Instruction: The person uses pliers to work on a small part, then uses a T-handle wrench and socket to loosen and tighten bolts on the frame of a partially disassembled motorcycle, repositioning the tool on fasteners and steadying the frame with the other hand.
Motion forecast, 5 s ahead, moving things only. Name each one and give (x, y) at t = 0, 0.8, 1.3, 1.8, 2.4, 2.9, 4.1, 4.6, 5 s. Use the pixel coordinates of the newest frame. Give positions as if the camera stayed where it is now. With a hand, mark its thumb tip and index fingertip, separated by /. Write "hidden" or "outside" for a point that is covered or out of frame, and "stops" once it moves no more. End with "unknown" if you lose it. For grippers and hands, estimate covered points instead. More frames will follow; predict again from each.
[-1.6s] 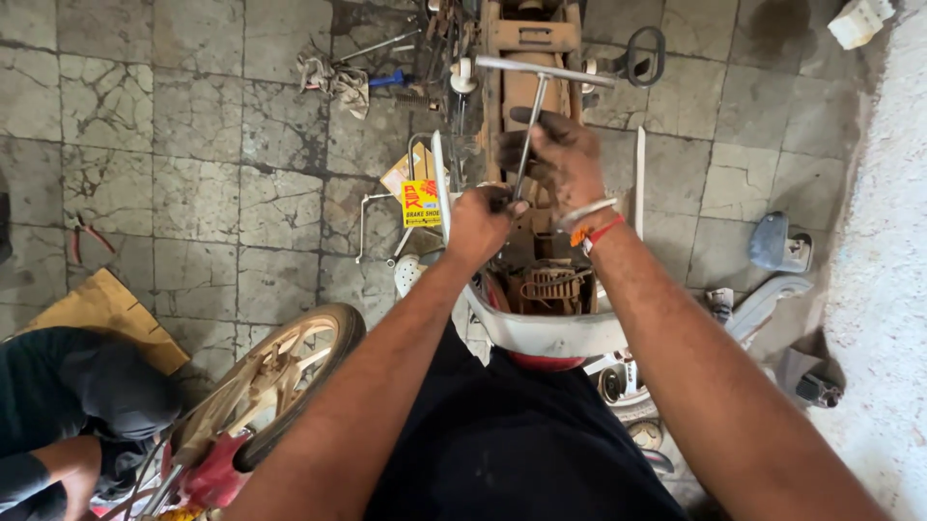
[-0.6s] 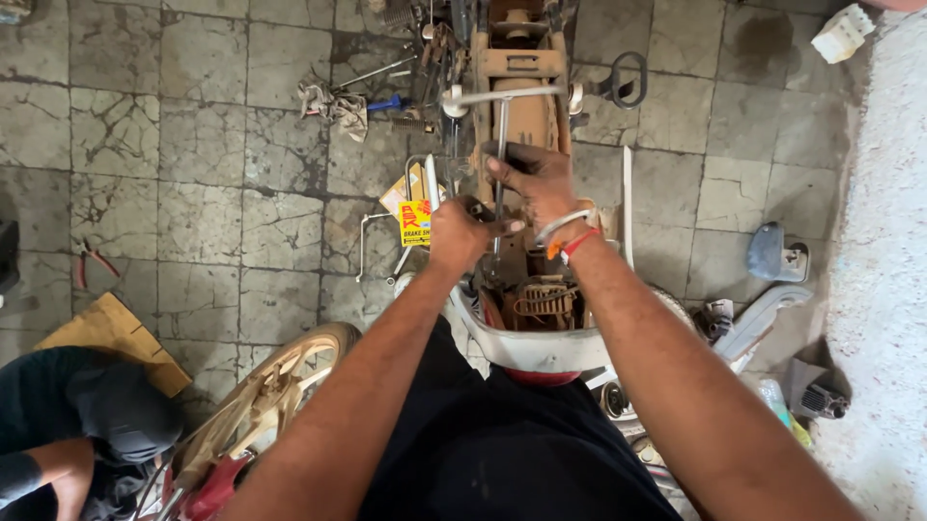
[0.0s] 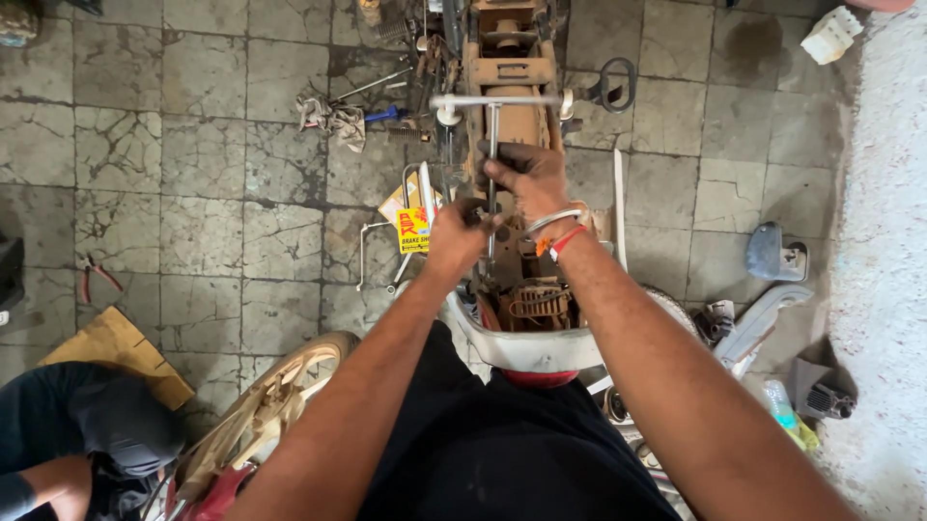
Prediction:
steel T-handle socket wrench: (492, 165) (494, 165) (494, 163) (530, 161) (587, 145) (630, 181) (582, 177) (570, 186) (681, 196)
left hand: (503, 219)/(486, 212) (508, 218)/(483, 215) (511, 248)/(475, 227) (488, 267)/(477, 256) (470, 259)/(460, 244) (474, 247)/(471, 237) (493, 203)/(492, 202) (508, 184)/(506, 193) (471, 257)/(485, 236)
right hand: (485, 166)/(484, 148) (487, 172)/(488, 152) (480, 166)/(483, 156) (515, 158)/(516, 145) (575, 126)/(579, 113) (624, 157)/(626, 146) (534, 179)/(545, 158) (527, 191)/(534, 170) (633, 200)/(639, 184)

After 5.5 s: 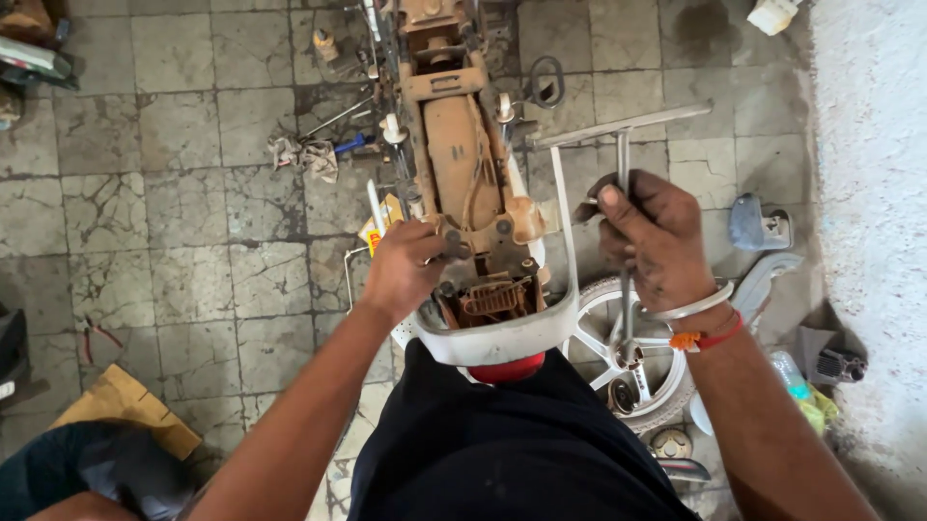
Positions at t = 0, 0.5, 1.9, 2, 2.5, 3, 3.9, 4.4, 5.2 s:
steel T-handle socket wrench: (624, 217) (581, 257) (530, 228) (547, 232) (577, 254) (595, 259) (555, 249) (541, 256) (537, 253)
small metal nut: hidden hidden hidden hidden (379, 239) (421, 244) (446, 245) (455, 252) hidden
left hand: (449, 263)/(459, 254) (486, 257)/(500, 256) (379, 236)/(364, 235) (376, 243)/(360, 243) (378, 251)/(372, 250) (422, 242)/(400, 242) (432, 252)/(447, 252) (463, 249)/(471, 262) (484, 258)/(489, 279)
right hand: (604, 193)/(597, 204) (533, 263)/(544, 237) (492, 230)/(499, 217) (511, 233)/(516, 222) (543, 250)/(547, 245) (565, 257)/(567, 249) (528, 243)/(525, 236) (506, 257)/(504, 242) (498, 260)/(500, 244)

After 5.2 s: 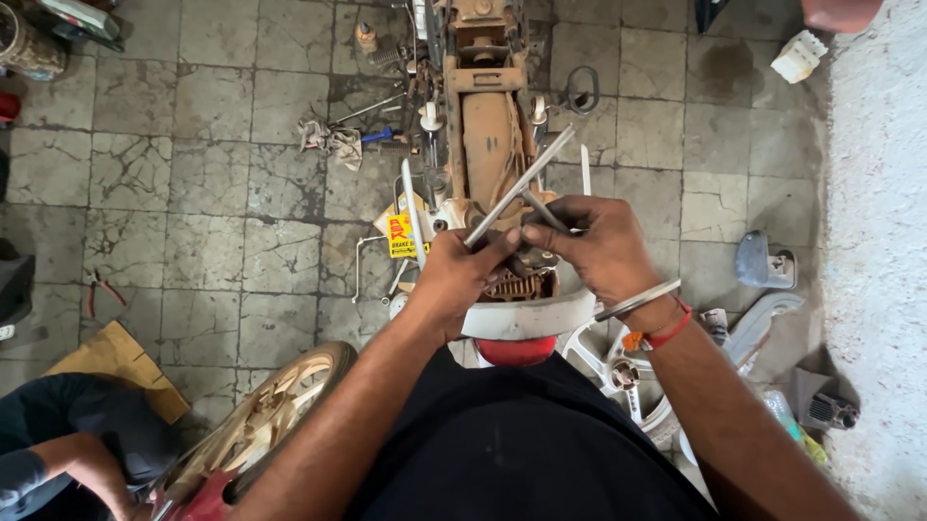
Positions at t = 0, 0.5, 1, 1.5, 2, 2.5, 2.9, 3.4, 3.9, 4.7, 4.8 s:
steel T-handle socket wrench: (566, 234) (557, 240) (544, 250) (556, 239) (530, 255) (523, 241) (503, 223) (498, 240) (499, 239) (506, 242) (507, 242)
left hand: (515, 234)/(516, 256) (487, 242)/(495, 240) (481, 276)/(496, 257) (467, 263)/(462, 267) (467, 257)/(463, 275) (433, 246)/(437, 259) (413, 289)/(421, 289) (456, 268)/(456, 270) (461, 267)/(460, 264) stops
right hand: (529, 236)/(531, 223) (524, 236)/(527, 231) (511, 242)/(511, 243) (519, 239)/(519, 227) (493, 264)/(498, 250) (493, 248)/(500, 246) (483, 236)/(507, 235) (478, 260)/(503, 248) (477, 259)/(492, 247) (477, 259)/(483, 244) (477, 258)/(484, 245)

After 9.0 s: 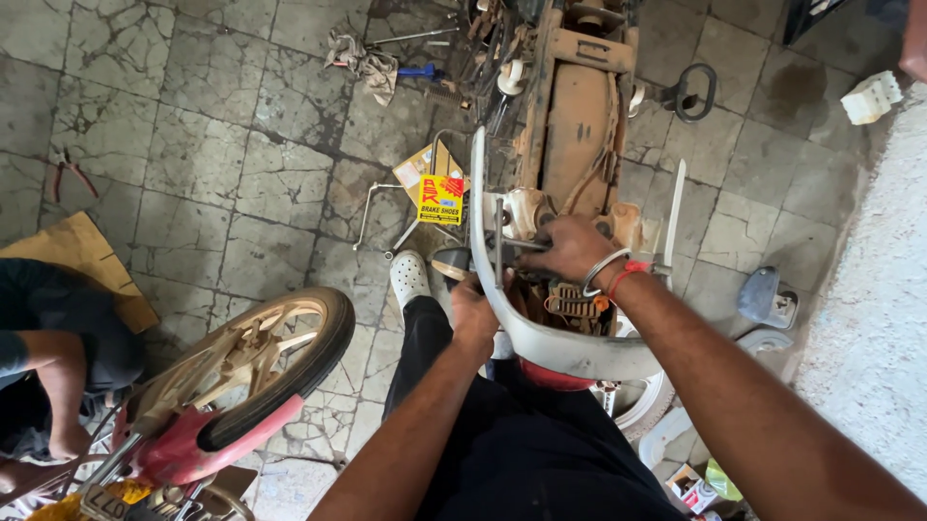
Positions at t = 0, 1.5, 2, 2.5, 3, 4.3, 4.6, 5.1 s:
steel T-handle socket wrench: (569, 252) (553, 160) (555, 155) (556, 159) (555, 163) stops
left hand: (510, 272)/(508, 278) (511, 273)/(510, 275) (511, 275)/(504, 275) (510, 273)/(506, 275) (510, 272)/(507, 274) (510, 272)/(504, 273) (498, 277)/(494, 272) (434, 245)/(437, 242)
right hand: (522, 265)/(540, 251) (553, 145)/(542, 132) (551, 151)/(544, 138) (549, 154)/(551, 143) (544, 163)/(552, 151) (549, 169)/(542, 158) (544, 169)/(544, 158) (564, 106)/(550, 112)

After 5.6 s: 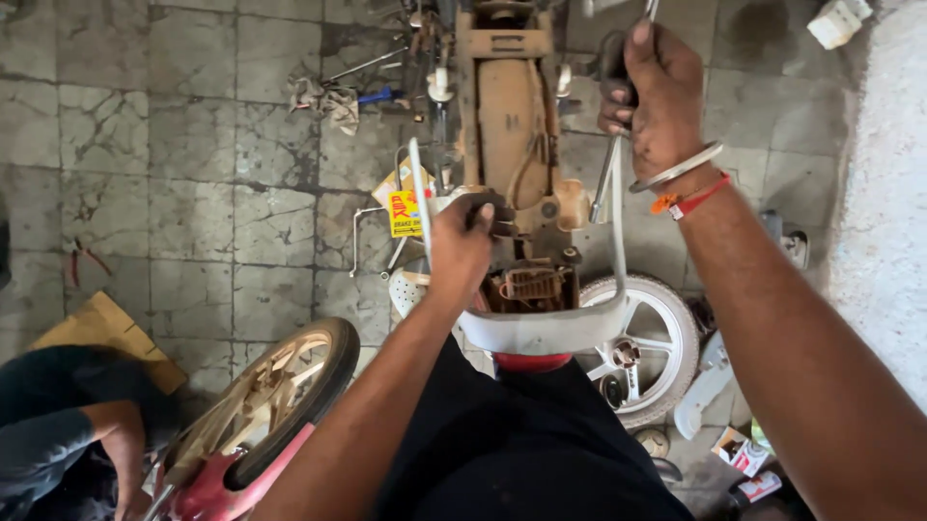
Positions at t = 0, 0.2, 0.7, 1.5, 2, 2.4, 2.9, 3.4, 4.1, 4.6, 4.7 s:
steel T-handle socket wrench: (627, 98) (630, 118) (579, 157) (576, 150) (571, 149) (587, 148) (574, 154) (586, 153) (579, 146) (574, 146) (572, 151)
left hand: (488, 209)/(498, 204) (555, 211)/(557, 200) (569, 228)/(561, 223) (572, 226)/(563, 219) (579, 212)/(561, 204) (583, 216)/(565, 206) (585, 221)/(565, 210) (586, 211)/(568, 206) (589, 214)/(562, 203) stops
right hand: (640, 21)/(628, 65) (645, 62)/(631, 97) (573, 100)/(571, 123) (640, 38)/(605, 71) (582, 47)/(577, 57) (584, 90)/(577, 92) (522, 115)/(562, 70) (576, 42)/(595, 62) (611, 34)/(587, 75) (605, 83)/(588, 71) (592, 94)/(570, 66)

